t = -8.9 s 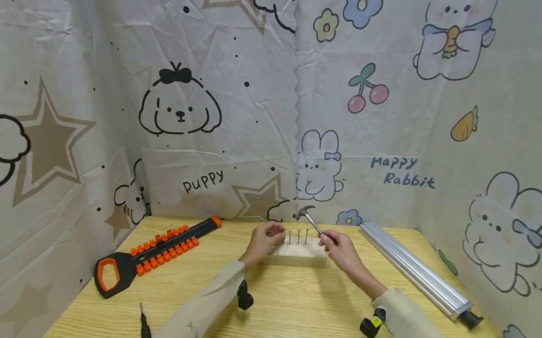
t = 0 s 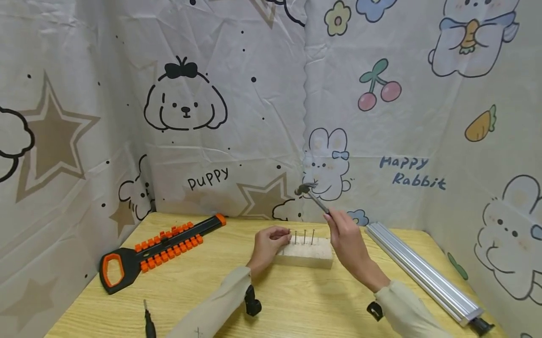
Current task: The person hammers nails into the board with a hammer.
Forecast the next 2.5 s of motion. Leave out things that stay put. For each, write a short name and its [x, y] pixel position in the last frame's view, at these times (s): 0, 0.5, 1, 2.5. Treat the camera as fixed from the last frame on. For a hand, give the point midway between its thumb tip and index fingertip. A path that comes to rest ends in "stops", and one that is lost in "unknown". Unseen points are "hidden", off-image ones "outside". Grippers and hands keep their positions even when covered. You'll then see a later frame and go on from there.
claw hammer with black grip: [320, 204] [308, 225] hidden [345, 253]

